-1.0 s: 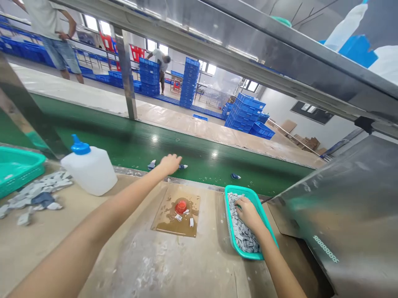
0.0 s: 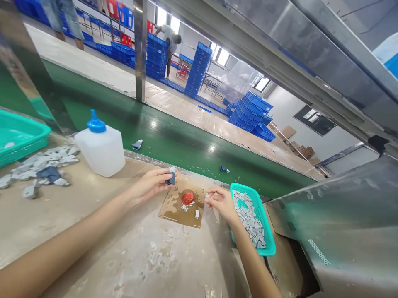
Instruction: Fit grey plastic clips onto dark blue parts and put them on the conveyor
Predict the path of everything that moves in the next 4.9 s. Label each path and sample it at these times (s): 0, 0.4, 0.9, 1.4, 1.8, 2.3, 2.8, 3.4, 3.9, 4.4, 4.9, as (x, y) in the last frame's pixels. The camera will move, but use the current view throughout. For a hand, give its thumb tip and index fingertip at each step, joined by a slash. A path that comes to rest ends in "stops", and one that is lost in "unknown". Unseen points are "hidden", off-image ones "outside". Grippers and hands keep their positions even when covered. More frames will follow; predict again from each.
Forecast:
dark blue part with grey tip: (172, 175) (166, 177) (161, 177) (162, 177) (168, 177) (171, 176) (184, 184) (186, 187) (233, 193) (191, 156) (172, 150)
dark blue part with grey tip: (224, 170) (224, 170) (224, 170) (224, 170) (224, 170) (224, 170) (224, 170) (224, 170) (224, 170) (224, 170) (206, 170)
small grey plastic clip: (207, 196) (197, 197) (193, 196) (191, 196) (193, 195) (194, 194) (191, 187) hidden hidden hidden hidden
left hand: (174, 175)/(177, 174) (175, 176)/(179, 174) (174, 177)/(177, 175) (177, 180)/(177, 176) (177, 183)/(179, 179) (178, 184)/(182, 180) (182, 189)/(181, 185) (184, 191)/(184, 187) (189, 177)/(190, 173) (179, 158)/(180, 150) (153, 139)/(154, 138)
right hand: (205, 200)/(207, 195) (196, 199)/(194, 193) (195, 198)/(192, 197) (193, 198)/(191, 203) (195, 196)/(192, 201) (197, 196)/(194, 197) (193, 191)/(190, 190) (185, 197)/(182, 192) (201, 193)/(195, 187) (246, 211)/(239, 211) (246, 205)/(242, 204)

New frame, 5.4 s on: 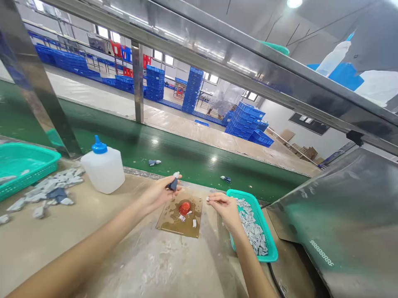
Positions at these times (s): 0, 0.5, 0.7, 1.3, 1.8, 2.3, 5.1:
dark blue part with grey tip: (174, 182) (158, 187) (157, 187) (162, 190) (171, 191) (175, 195) hidden
dark blue part with grey tip: (226, 178) (226, 178) (226, 178) (226, 178) (226, 178) (226, 178) (168, 165)
small grey plastic clip: (208, 199) (187, 206) (186, 207) (187, 205) (193, 196) (186, 195) hidden
left hand: (174, 177)/(181, 176) (170, 182)/(175, 182) (171, 182)/(175, 182) (173, 184)/(175, 186) (177, 194)/(179, 188) (182, 200)/(179, 192) (165, 163)/(167, 162)
right hand: (209, 202)/(208, 201) (190, 206)/(187, 208) (190, 208)/(185, 209) (190, 207)/(185, 209) (196, 199)/(193, 199) (189, 199)/(187, 198) unknown

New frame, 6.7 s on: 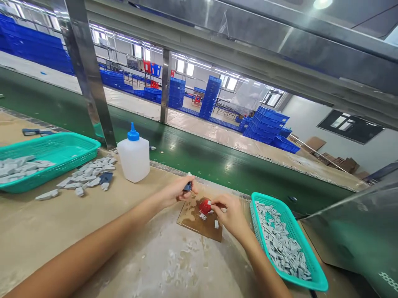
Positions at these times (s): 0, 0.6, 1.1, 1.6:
dark blue part with grey tip: (188, 185) (199, 182) (207, 193) (208, 193)
small grey plastic clip: (210, 203) (209, 203) (215, 194) hidden
left hand: (198, 178)/(195, 185) (199, 185)/(202, 182) (210, 197)/(210, 191) (213, 197)/(211, 192)
right hand: (215, 204)/(211, 205) (213, 206)/(208, 208) (219, 196)/(215, 196) (219, 199)/(212, 197)

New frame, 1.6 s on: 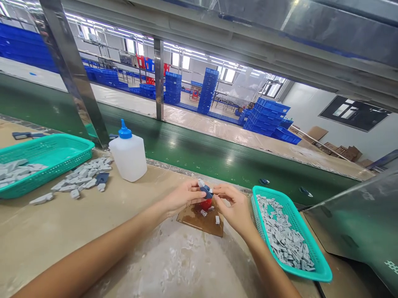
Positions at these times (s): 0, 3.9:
left hand: (211, 194)/(210, 189) (215, 190)/(208, 178)

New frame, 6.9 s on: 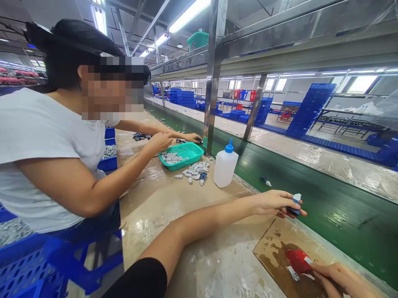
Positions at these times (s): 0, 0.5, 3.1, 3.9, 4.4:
dark blue part with grey tip: (294, 205) (301, 209) (276, 188) hidden hidden
dark blue part with grey tip: hidden hidden (263, 156) (248, 210) (248, 210)
white squeeze bottle with blue nozzle: (225, 167) (225, 167) (225, 167) (225, 167) (250, 211)
left hand: (303, 208)/(303, 206) (301, 212)/(306, 207) (264, 167)/(268, 161) (237, 172)/(222, 148) (249, 219)/(259, 197)

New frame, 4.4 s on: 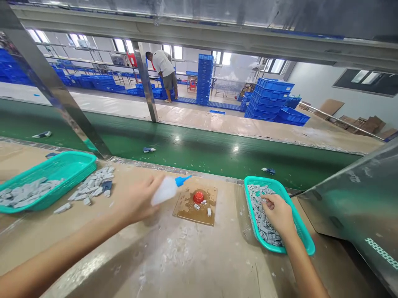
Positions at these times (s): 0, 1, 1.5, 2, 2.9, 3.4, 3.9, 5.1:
dark blue part with grey tip: (269, 171) (269, 171) (269, 171) (269, 171) (269, 171) (205, 159) (199, 163) (183, 181)
small grey plastic clip: hidden hidden hidden (232, 197) (190, 217) (203, 188) (201, 195) (199, 191)
white squeeze bottle with blue nozzle: (160, 191) (156, 204) (141, 182) (127, 163) stops
left hand: (155, 201)/(162, 178) (156, 212)/(174, 191) unknown
right hand: (263, 200)/(259, 198) (262, 207)/(254, 204) (264, 205)/(256, 199) (235, 198)/(230, 195) (194, 220)/(187, 225) (208, 191)/(203, 193) (205, 194)/(200, 199) (204, 192)/(198, 196)

